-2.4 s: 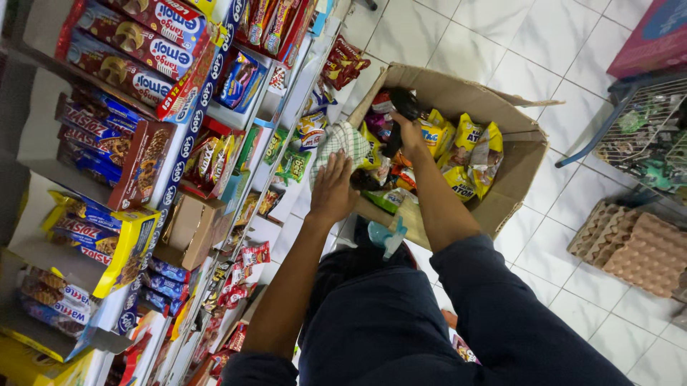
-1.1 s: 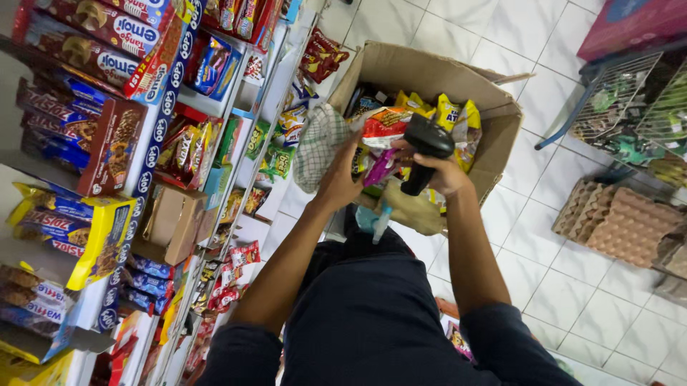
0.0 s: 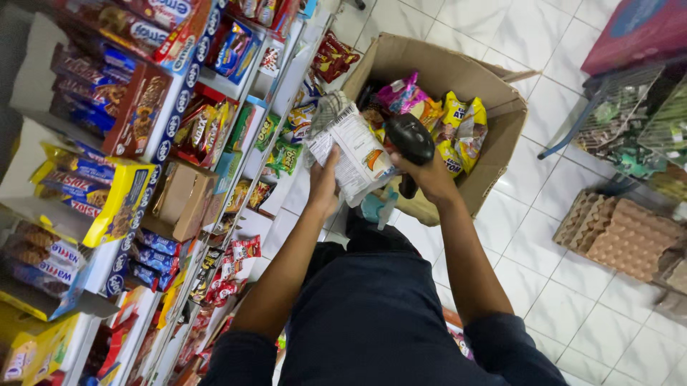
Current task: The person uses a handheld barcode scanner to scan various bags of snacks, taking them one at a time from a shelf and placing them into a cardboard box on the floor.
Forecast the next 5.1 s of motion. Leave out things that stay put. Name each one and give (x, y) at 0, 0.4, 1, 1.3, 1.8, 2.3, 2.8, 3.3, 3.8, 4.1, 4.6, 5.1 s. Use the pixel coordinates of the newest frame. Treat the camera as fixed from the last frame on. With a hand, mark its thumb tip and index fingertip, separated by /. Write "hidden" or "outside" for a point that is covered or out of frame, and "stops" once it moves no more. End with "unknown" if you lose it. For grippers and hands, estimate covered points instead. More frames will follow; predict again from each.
black handheld barcode scanner: (409, 139) (396, 137) (328, 169) (306, 191) (277, 252) (275, 238) (255, 187) outside hidden hidden hidden outside
white TicTac snack bag: (352, 153) (333, 166) (313, 210) (301, 249) (256, 269) (227, 285) (219, 227) outside hidden hidden hidden hidden
left hand: (335, 148)/(341, 142) (337, 164)/(326, 147) (304, 218)/(286, 199) (280, 247)/(277, 241) (239, 271)/(249, 269) (219, 297)/(217, 287) (198, 330)/(160, 317) outside unknown
right hand: (394, 160)/(393, 142) (371, 161)/(374, 142) (321, 199)/(322, 173) (304, 224)/(302, 201) (288, 277)/(284, 257) (271, 255)/(267, 243) (243, 234)/(232, 192) outside unknown

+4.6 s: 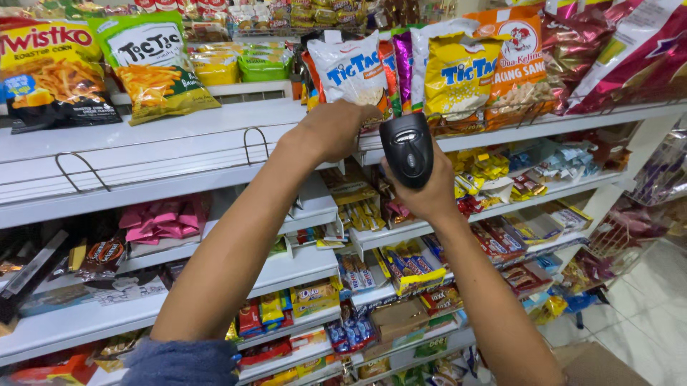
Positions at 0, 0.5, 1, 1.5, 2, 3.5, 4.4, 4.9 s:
black handheld barcode scanner: (407, 149) (487, 228) (531, 362) outside outside outside (505, 377) (509, 385)
white TicTac snack bag: (350, 79) (362, 126) hidden hidden hidden hidden hidden hidden
purple TicTac snack bag: (537, 367) (537, 367) (537, 367) (537, 367) (537, 367) (550, 378) outside outside
green and white checkered cloth: (516, 360) (516, 360) (516, 360) (516, 360) (516, 360) (516, 360) (494, 377) (488, 348)
left hand: (350, 140)/(374, 122) (445, 220)/(460, 200) (495, 360)/(511, 343) outside outside (494, 371)/outside outside outside/(455, 384)
right hand: (383, 162)/(400, 138) (455, 233)/(461, 210) (506, 359)/(516, 356) outside outside outside outside/(503, 384) outside

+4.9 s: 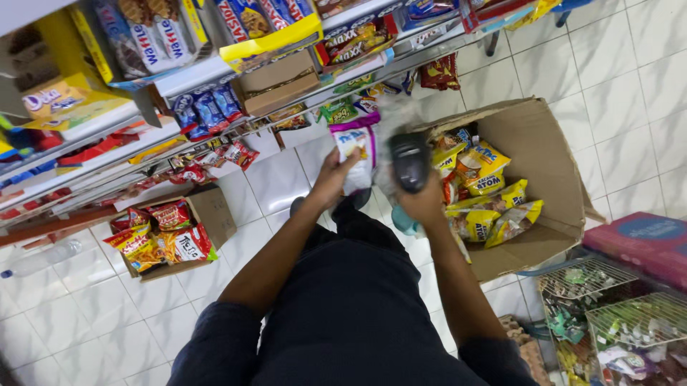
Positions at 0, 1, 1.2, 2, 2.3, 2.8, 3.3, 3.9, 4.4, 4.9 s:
black handheld barcode scanner: (409, 161) (244, 206) (227, 242) (277, 205) (306, 216) (376, 226) (432, 166) (399, 181) (295, 210) (231, 181)
purple TicTac snack bag: (356, 152) (223, 179) (200, 171) (213, 210) (247, 208) (308, 205) (349, 181) (321, 161) (247, 158) (148, 155)
green and white checkered cloth: (395, 123) (247, 164) (225, 193) (249, 257) (271, 251) (346, 225) (398, 172) (416, 155) stops
left hand: (356, 153)/(360, 143) (234, 184)/(243, 168) (195, 180)/(216, 168) (197, 195)/(230, 194) (232, 191)/(253, 190) (294, 181)/(312, 182) (332, 164)/(345, 159) (315, 161)/(316, 147) (252, 163)/(251, 145) (173, 178)/(168, 142)
right hand: (390, 177)/(401, 166) (249, 223)/(242, 194) (231, 247)/(218, 217) (259, 226)/(267, 205) (286, 232)/(293, 219) (349, 236)/(360, 224) (415, 179)/(424, 175) (376, 198)/(381, 191) (287, 233)/(297, 219) (200, 197)/(216, 182)

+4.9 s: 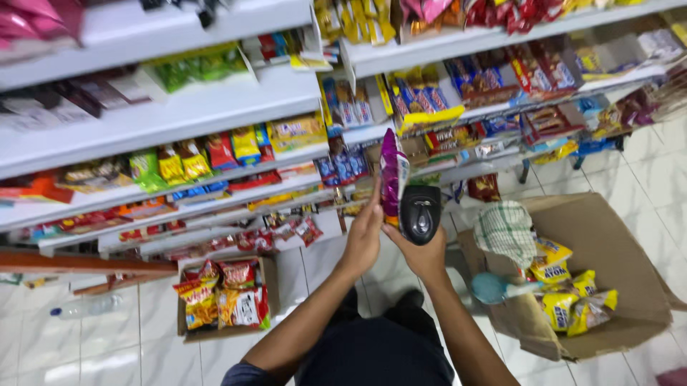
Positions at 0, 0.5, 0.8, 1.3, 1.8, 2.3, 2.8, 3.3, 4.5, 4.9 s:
black handheld barcode scanner: (420, 213) (523, 132) outside outside outside outside (644, 22) (536, 226) (488, 248) (479, 241)
purple TicTac snack bag: (393, 178) (458, 108) outside hidden outside outside outside hidden hidden hidden
yellow Kacang Atom peanut bag: hidden hidden hidden hidden hidden hidden hidden hidden (476, 234) (504, 232)
left hand: (383, 203)/(380, 176) (392, 172)/(403, 148) outside outside outside outside (531, 50)/outside (517, 230)/(529, 213) (465, 261)/(470, 250) (467, 261)/(473, 250)
right hand: (388, 224)/(402, 214) (470, 160)/(479, 100) (513, 20)/outside outside outside outside (566, 29)/outside (508, 233)/(519, 224) (475, 255)/(494, 244) (471, 252)/(479, 242)

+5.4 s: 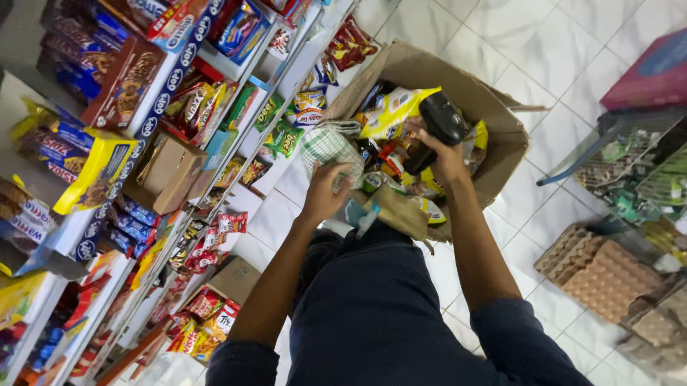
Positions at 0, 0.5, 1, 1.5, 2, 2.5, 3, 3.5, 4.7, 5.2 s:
black handheld barcode scanner: (440, 120) (388, 145) (374, 114) (338, 134) (279, 206) (243, 235) (221, 219) (160, 237) hidden hidden
yellow Kacang Atom peanut bag: (395, 113) (334, 159) (340, 183) (322, 198) (239, 241) (177, 303) (187, 267) (52, 316) hidden hidden
left hand: (350, 182)/(349, 166) (315, 161)/(318, 146) (345, 189)/(314, 169) (305, 195)/(306, 193) (213, 237)/(227, 232) (188, 306)/(185, 301) (162, 371)/(140, 357) (44, 330)/(10, 300) unknown
right hand: (419, 135)/(420, 117) (383, 174)/(374, 153) (354, 147)/(358, 134) (329, 166)/(328, 153) (281, 231)/(290, 224) (232, 247)/(234, 241) (218, 260)/(215, 233) (151, 279)/(132, 242) unknown

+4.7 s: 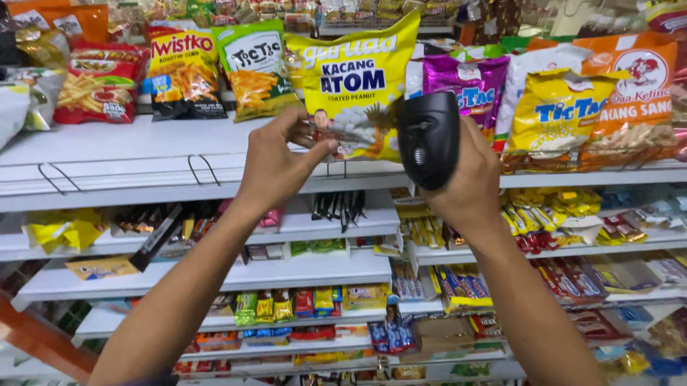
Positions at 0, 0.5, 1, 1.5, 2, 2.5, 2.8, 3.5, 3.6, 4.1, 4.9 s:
black handheld barcode scanner: (428, 139) (325, 111) (326, 127) (324, 130) (329, 130) (331, 93) (327, 95) (452, 252) (495, 280) outside outside
yellow Kacang Atom peanut bag: (354, 91) (326, 49) (337, 68) (334, 83) (340, 80) (325, 65) (325, 65) (325, 65) hidden hidden hidden
left hand: (333, 144)/(319, 127) (312, 87)/(300, 73) (333, 86)/(313, 81) (325, 108)/(318, 90) (325, 119)/(331, 111) (318, 111)/(322, 98) (313, 121)/(312, 112) (416, 250)/(432, 217) (453, 280)/(467, 249) outside outside
right hand: (415, 152)/(433, 127) (350, 126)/(337, 102) (339, 142)/(339, 126) (340, 148)/(339, 132) (344, 148)/(343, 134) (343, 114)/(341, 95) (343, 117)/(334, 95) (447, 235)/(453, 211) (477, 271)/(489, 247) outside outside

